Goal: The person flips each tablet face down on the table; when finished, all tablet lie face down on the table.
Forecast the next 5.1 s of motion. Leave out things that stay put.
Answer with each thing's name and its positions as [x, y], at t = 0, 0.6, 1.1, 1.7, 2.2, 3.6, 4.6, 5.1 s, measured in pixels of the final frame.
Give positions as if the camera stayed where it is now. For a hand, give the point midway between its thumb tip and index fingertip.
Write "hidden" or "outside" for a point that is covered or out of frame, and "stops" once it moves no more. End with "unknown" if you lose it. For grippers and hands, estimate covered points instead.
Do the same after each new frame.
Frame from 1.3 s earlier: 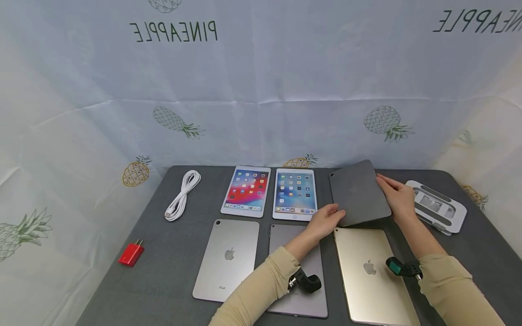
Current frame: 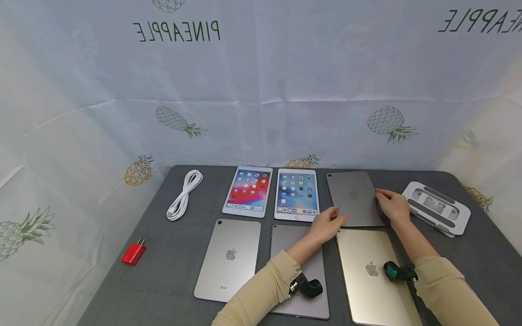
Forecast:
left hand: [345, 212] [345, 212] [331, 204] [282, 198] [280, 199] [282, 197] [288, 191] [288, 186]
right hand: [382, 192] [383, 194] [375, 188] [328, 196] [320, 203] [298, 183] [287, 167] [288, 163]

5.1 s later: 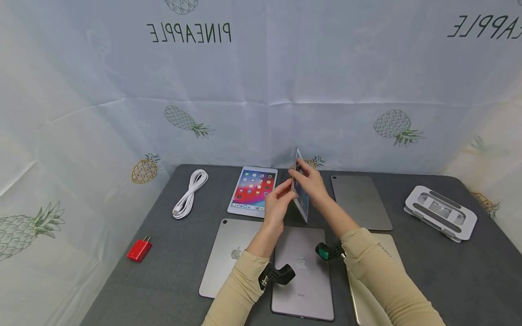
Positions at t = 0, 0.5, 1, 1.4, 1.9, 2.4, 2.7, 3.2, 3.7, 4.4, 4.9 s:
small gold tablet with blue screen: [301, 186] [304, 184] [312, 186] [318, 188] [320, 189] [315, 192] [310, 193] [306, 196] stops
left hand: [294, 187] [305, 187] [308, 194] [305, 202] [305, 205] [298, 204] [294, 202] [292, 202] [283, 198] [254, 195] [230, 195]
right hand: [295, 164] [304, 164] [317, 166] [329, 168] [337, 175] [335, 183] [332, 190] [328, 195] [312, 191] [284, 194] [272, 198]

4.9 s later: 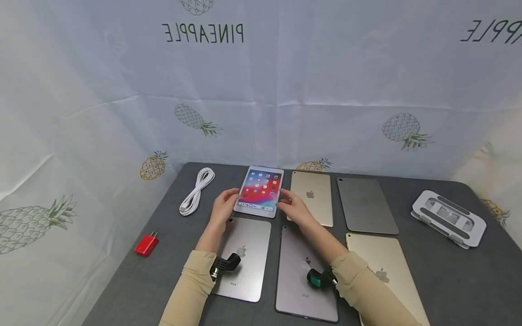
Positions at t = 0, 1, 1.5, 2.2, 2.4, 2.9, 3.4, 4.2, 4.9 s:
small gold tablet with red screen: [259, 190] [258, 190] [261, 184] [272, 181] [274, 181] [277, 181] [279, 181] [287, 184] [292, 185]
left hand: [237, 194] [234, 195] [241, 188] [266, 182] [270, 181] [274, 181] [275, 186] [278, 201] [278, 203]
right hand: [278, 198] [273, 203] [272, 204] [276, 197] [279, 179] [276, 167] [281, 167] [296, 171] [307, 176]

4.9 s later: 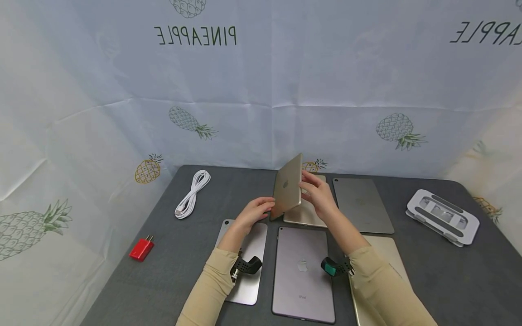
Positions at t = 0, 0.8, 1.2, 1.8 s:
small gold tablet with red screen: [287, 187] [278, 190] [269, 191] [259, 192]
left hand: [274, 204] [261, 202] [252, 201] [242, 200]
right hand: [302, 177] [296, 187] [288, 191] [279, 196]

